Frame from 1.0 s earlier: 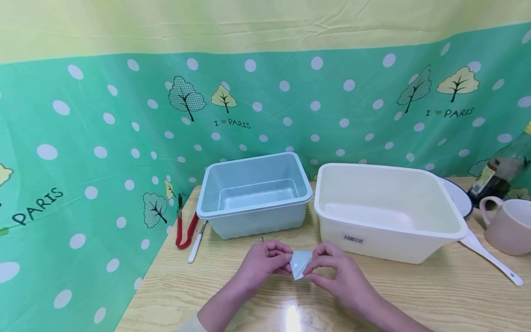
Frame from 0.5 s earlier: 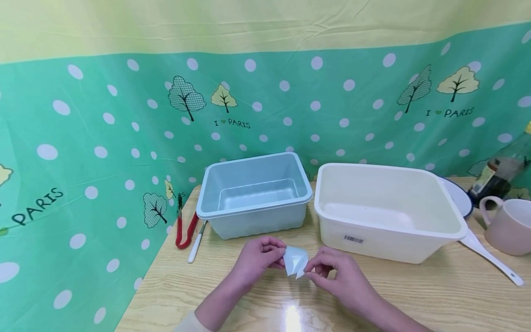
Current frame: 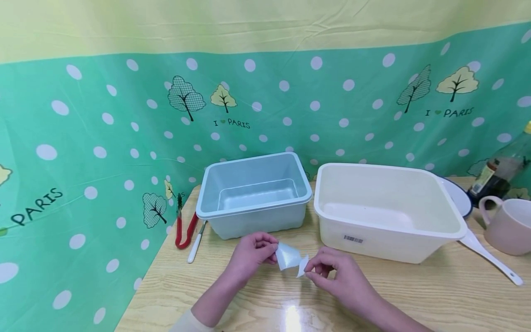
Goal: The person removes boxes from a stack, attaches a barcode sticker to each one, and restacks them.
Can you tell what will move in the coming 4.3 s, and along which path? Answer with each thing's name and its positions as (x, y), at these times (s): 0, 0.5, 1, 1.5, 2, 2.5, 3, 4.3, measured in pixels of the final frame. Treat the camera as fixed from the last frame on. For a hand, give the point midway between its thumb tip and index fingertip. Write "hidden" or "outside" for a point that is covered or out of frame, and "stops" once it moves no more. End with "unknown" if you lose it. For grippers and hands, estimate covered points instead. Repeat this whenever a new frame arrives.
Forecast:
barcode sticker: (304, 267) (304, 275) (304, 275) (303, 274) (305, 277) (302, 260) (303, 259) (278, 225)
light blue sticker backing paper: (288, 256) (290, 276) (286, 277) stops
left hand: (275, 248) (280, 269) (284, 266) (298, 279) (297, 278) (290, 261) (290, 259) (271, 236)
right hand: (304, 276) (303, 278) (303, 279) (302, 279) (302, 275) (312, 260) (310, 263) (283, 235)

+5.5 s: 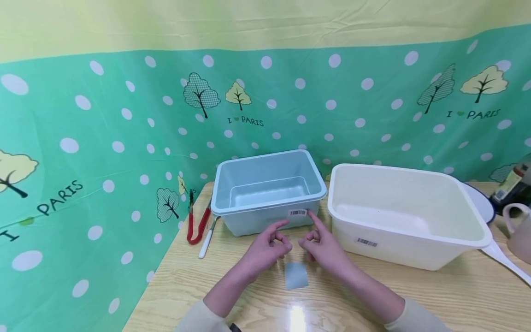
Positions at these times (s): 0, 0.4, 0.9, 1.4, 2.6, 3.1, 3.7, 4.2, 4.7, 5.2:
white plastic box: (403, 215) (403, 215) (403, 215) (403, 215) (403, 215) (403, 216) (403, 216) (400, 215) (411, 208) (418, 202)
left hand: (288, 235) (297, 229) (295, 229) (302, 230) (332, 213) (333, 213) (336, 211) (336, 208) (341, 203) (342, 194)
right hand: (303, 226) (305, 227) (303, 229) (314, 236) (411, 238) (476, 227) (472, 221) (458, 223) (471, 218) (486, 212)

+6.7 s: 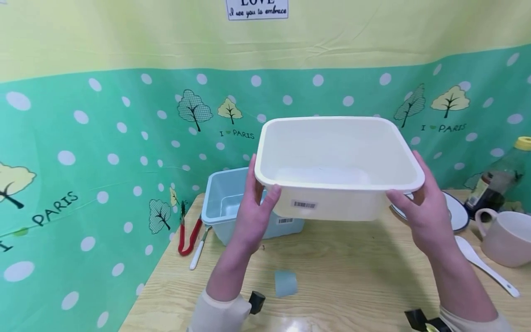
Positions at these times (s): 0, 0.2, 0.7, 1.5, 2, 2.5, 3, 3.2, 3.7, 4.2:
white plastic box: (337, 168) (329, 166) (308, 163) (274, 159) (261, 159) (259, 163) (260, 170) (264, 173) (273, 180) (273, 184)
light blue plastic box: (236, 207) (236, 207) (236, 207) (236, 207) (236, 207) (236, 207) (255, 225) (259, 226) (270, 226) (271, 226)
left hand: (264, 168) (257, 167) (239, 167) (206, 169) (196, 168) (198, 170) (201, 172) (207, 174) (219, 180) (224, 192)
right hand: (397, 171) (388, 167) (366, 163) (329, 157) (314, 154) (309, 156) (308, 163) (310, 168) (317, 179) (316, 187)

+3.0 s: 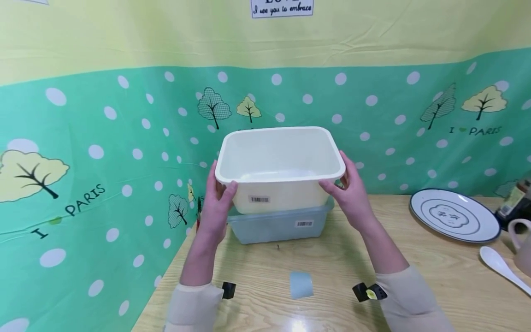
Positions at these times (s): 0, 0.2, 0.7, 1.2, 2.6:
white plastic box: (280, 170) (283, 173) (292, 180) (292, 184) (291, 188)
light blue plastic box: (278, 226) (280, 227) (291, 227) stops
left hand: (221, 170) (226, 172) (238, 178) (242, 190) (245, 199)
right hand: (329, 164) (331, 169) (337, 180) (336, 188) (333, 196)

